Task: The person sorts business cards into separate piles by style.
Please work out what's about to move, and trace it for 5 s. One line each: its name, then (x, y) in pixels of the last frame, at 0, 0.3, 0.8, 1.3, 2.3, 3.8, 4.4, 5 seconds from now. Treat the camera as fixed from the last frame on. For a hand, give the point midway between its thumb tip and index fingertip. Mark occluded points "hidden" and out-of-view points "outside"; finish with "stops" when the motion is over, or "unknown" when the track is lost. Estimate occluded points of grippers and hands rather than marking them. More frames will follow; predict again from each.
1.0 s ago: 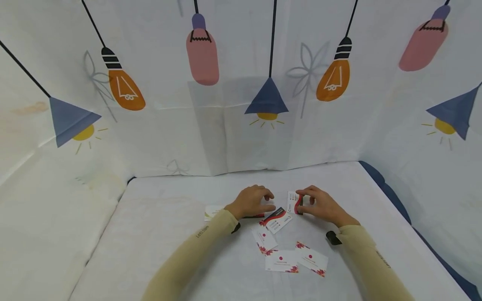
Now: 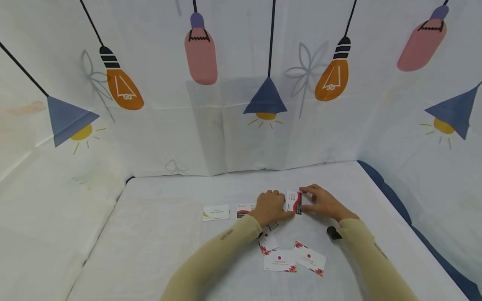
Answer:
left hand: (290, 211) (291, 211) (294, 209) (293, 210) (290, 210) (289, 210) (289, 206) (286, 197)
right hand: (302, 201) (304, 198) (297, 200) (298, 201) (305, 206) (308, 213) (308, 210) (307, 203)

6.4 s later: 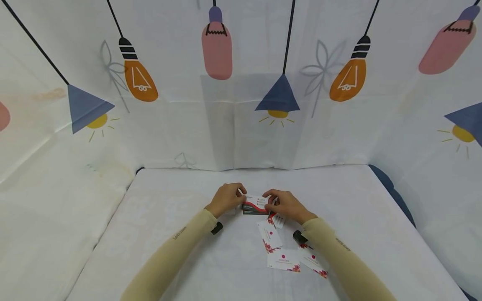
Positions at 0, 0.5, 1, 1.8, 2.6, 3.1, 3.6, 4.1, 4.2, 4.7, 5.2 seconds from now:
red and black wave business card: (255, 204) (255, 207) (260, 213) stops
red and black wave business card: (277, 220) (277, 220) (277, 220) (279, 214) (281, 214) (281, 213) (285, 211) (286, 210) (286, 210) (287, 211) (291, 210)
left hand: (246, 198) (244, 201) (246, 200) (276, 206) (281, 208) (283, 209) (283, 206) (283, 205) (283, 205) (280, 209) (283, 204)
right hand: (265, 204) (264, 205) (275, 200) (289, 213) (288, 217) (290, 216) (291, 216) (288, 216) (289, 216) (294, 215) (301, 215)

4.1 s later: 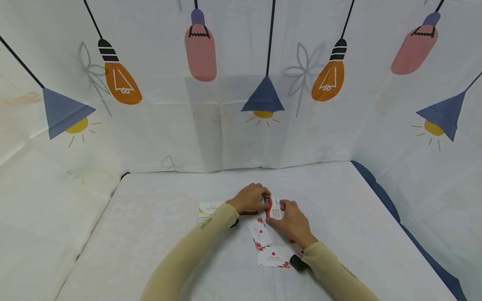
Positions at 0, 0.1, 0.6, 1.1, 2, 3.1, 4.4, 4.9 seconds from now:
red and black wave business card: (249, 213) (249, 213) (249, 213) (249, 213) (249, 213) (249, 213) (246, 202) (244, 204)
left hand: (271, 203) (271, 203) (268, 207) (271, 203) (273, 204) (272, 199) (237, 198) (236, 201)
right hand: (276, 213) (277, 213) (282, 212) (288, 212) (286, 214) (287, 209) (257, 200) (256, 202)

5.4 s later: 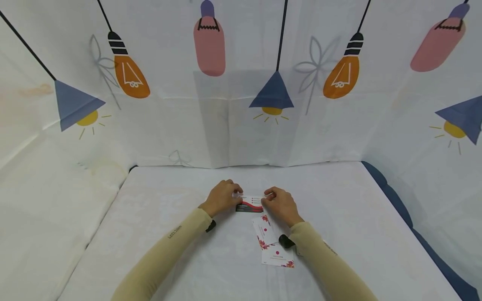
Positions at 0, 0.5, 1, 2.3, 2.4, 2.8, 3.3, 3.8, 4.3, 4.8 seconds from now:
white business card with red flowers: (264, 232) (264, 232) (264, 232) (265, 231) (265, 231) (267, 231) (269, 230) (268, 230) (269, 226) (279, 213)
left hand: (242, 198) (250, 201) (258, 211) (263, 226) (263, 226) (263, 227) (263, 228) (262, 227) (264, 219) (272, 207)
right hand: (265, 200) (269, 197) (275, 211) (268, 240) (268, 239) (272, 238) (277, 234) (279, 235) (282, 229) (291, 212)

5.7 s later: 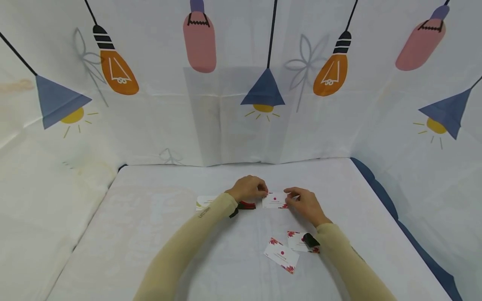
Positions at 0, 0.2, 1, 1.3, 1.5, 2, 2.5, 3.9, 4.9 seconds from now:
white business card with red flowers: (282, 255) (282, 255) (282, 255) (282, 255) (282, 255) (282, 255) (282, 254) (283, 252) (280, 227)
left hand: (268, 196) (268, 197) (267, 193) (267, 194) (268, 207) (270, 236) (271, 249) (273, 252) (272, 229)
right hand: (288, 197) (287, 197) (289, 195) (291, 197) (290, 209) (291, 239) (292, 263) (293, 263) (292, 234)

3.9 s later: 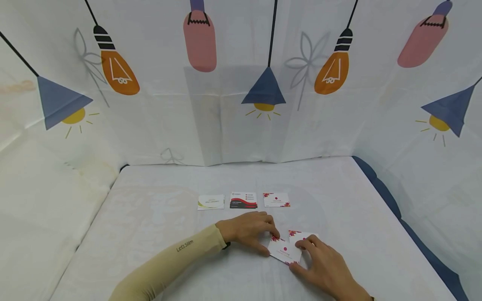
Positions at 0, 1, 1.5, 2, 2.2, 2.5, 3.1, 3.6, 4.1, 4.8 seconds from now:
white business card with red flowers: (285, 251) (282, 226) (279, 212) (278, 201) (277, 200) (276, 200) (277, 199) stops
left hand: (275, 251) (273, 228) (270, 215) (270, 204) (270, 203) (269, 202) (270, 202) (269, 201) (280, 215) (294, 237)
right hand: (295, 262) (293, 234) (289, 216) (287, 205) (286, 203) (285, 203) (286, 201) (297, 204) (304, 215) (311, 236)

